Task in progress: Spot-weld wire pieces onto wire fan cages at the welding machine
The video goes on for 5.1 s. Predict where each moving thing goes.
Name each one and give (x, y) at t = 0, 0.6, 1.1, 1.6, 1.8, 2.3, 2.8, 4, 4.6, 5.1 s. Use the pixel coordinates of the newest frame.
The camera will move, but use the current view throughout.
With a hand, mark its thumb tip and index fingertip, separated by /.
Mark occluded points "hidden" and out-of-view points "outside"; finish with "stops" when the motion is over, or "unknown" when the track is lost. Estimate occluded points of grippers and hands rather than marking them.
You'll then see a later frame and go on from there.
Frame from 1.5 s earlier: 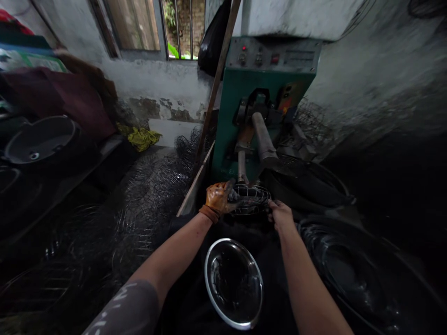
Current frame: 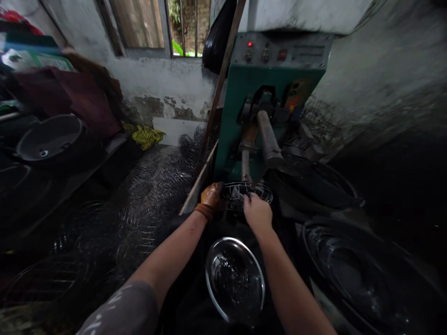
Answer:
right hand: (250, 198)/(251, 198) (260, 197)/(261, 199) (267, 199)/(266, 200) (268, 199)/(267, 200) (268, 198)/(268, 200) (271, 201)/(270, 206) (275, 204)/(273, 206) (270, 200)/(267, 203) (273, 202)/(269, 207) (274, 203)/(270, 208)

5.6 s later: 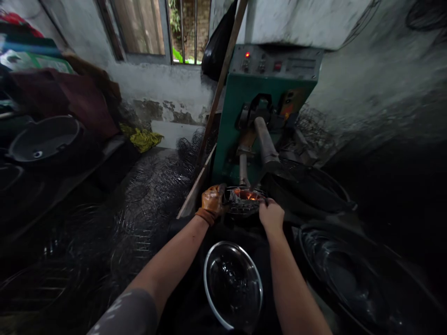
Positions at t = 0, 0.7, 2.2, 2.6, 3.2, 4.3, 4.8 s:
left hand: (229, 205)/(224, 186) (243, 205)/(237, 184) (238, 206)/(231, 183) (240, 206)/(236, 184) (244, 206)/(241, 183) (234, 204)/(228, 185) (235, 206)/(230, 188)

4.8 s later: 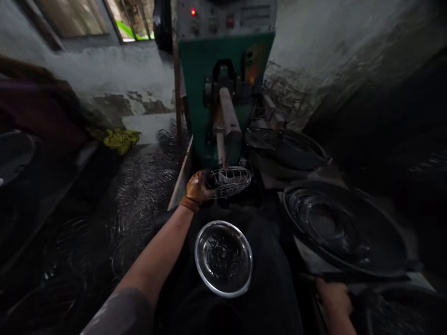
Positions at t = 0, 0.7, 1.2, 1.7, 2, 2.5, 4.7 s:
yellow-handled pliers: (318, 290) (247, 221) (234, 211) (234, 208) (231, 208) (232, 206) hidden
left hand: (217, 188)/(210, 172) (219, 191)/(213, 177) (221, 194)/(216, 179) (219, 194)/(217, 179) (221, 192)/(215, 177) (220, 191)/(216, 177) (206, 191)/(199, 175)
right hand: (317, 271)/(319, 271) (243, 223)/(239, 217) (228, 208)/(227, 207) (226, 207)/(228, 206) (224, 205)/(224, 204) (224, 205)/(227, 205) (287, 227)/(287, 229)

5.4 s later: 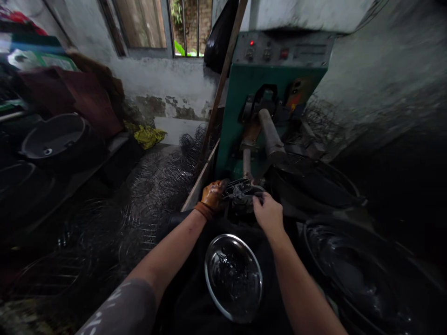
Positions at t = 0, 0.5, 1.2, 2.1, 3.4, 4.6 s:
small wire fan cage: (242, 192) (247, 193) (250, 192) (249, 193) (252, 196) (247, 195)
left hand: (230, 199)/(229, 182) (232, 201)/(236, 179) (237, 201)/(239, 175) (238, 200)/(237, 186) (239, 201)/(241, 182) (221, 204)/(216, 177)
right hand: (255, 196)/(255, 194) (257, 194)/(257, 197) (264, 193)/(264, 196) (256, 191)/(262, 199) (268, 194)/(267, 198) (270, 195)/(270, 198)

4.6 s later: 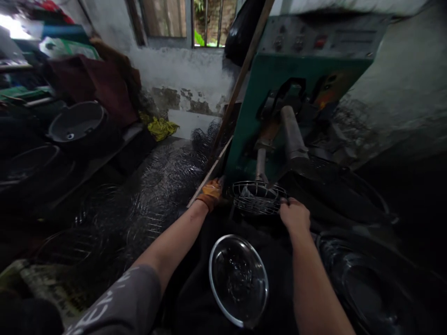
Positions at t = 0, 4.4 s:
left hand: (230, 203)/(227, 176) (109, 206)/(105, 205)
right hand: (284, 201)/(283, 203) (264, 240)/(265, 240)

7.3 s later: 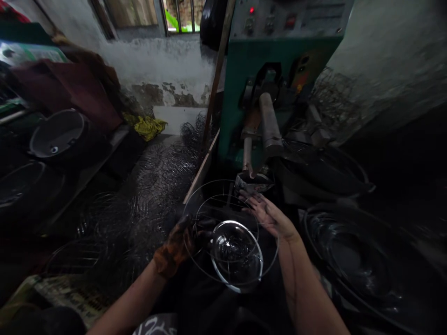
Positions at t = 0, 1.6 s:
round wire grille with outer ring: (229, 231) (223, 192)
right hand: (265, 202)/(250, 191) (245, 191)/(246, 198)

